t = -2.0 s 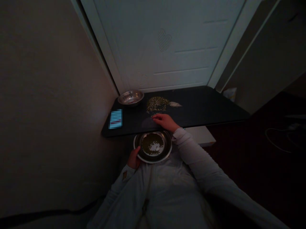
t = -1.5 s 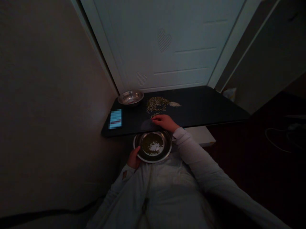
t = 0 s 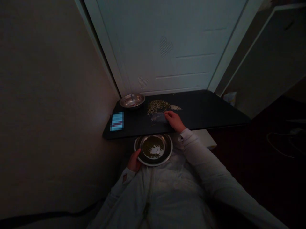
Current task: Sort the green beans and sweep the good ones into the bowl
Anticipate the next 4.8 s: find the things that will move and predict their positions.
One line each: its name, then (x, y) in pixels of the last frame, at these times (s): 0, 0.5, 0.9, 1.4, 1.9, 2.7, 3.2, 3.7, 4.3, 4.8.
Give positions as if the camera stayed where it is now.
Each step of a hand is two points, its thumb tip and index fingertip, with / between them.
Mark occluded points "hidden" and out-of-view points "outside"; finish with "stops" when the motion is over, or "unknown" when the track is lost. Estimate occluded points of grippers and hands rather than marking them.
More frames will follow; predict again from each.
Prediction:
clear plastic scraper: (159, 117) (157, 121) (156, 122) (157, 121) (158, 123) (155, 124) (157, 123) (156, 124) (156, 124) (158, 122)
right hand: (165, 115)/(163, 115) (163, 118)/(161, 118) (162, 119)/(160, 119) (162, 119)/(160, 120) (164, 120)/(162, 122) (162, 121)/(160, 123) (163, 120)/(162, 121) (162, 121)/(161, 122) (162, 121)/(162, 122) (164, 119)/(163, 121)

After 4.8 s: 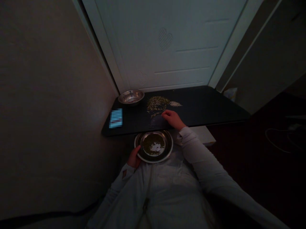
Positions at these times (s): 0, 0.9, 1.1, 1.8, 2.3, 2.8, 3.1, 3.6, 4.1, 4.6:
clear plastic scraper: (157, 119) (158, 119) (158, 119) (155, 121) (160, 114) (159, 116) (156, 118) (155, 119) (168, 116) (178, 105)
right hand: (163, 116)/(162, 118) (164, 116)/(163, 118) (164, 116)/(163, 117) (162, 117)/(161, 119) (167, 112)/(165, 113) (165, 113)/(164, 115) (163, 114)/(162, 116) (161, 118)/(160, 119) (173, 114)/(174, 116) (185, 103)/(184, 105)

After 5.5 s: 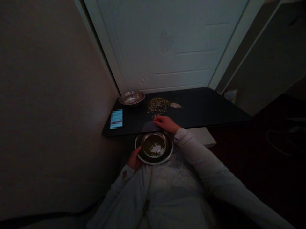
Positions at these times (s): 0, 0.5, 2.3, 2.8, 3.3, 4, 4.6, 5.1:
clear plastic scraper: (149, 126) (160, 112) (150, 121) (150, 126) (157, 115) (156, 118) (155, 120) (158, 119)
right hand: (154, 123)/(154, 124) (165, 110)/(164, 109) (156, 120)/(153, 118) (156, 123)/(154, 123) (163, 113)/(163, 113) (163, 116)/(162, 116) (161, 117)/(161, 119) (164, 116)/(164, 117)

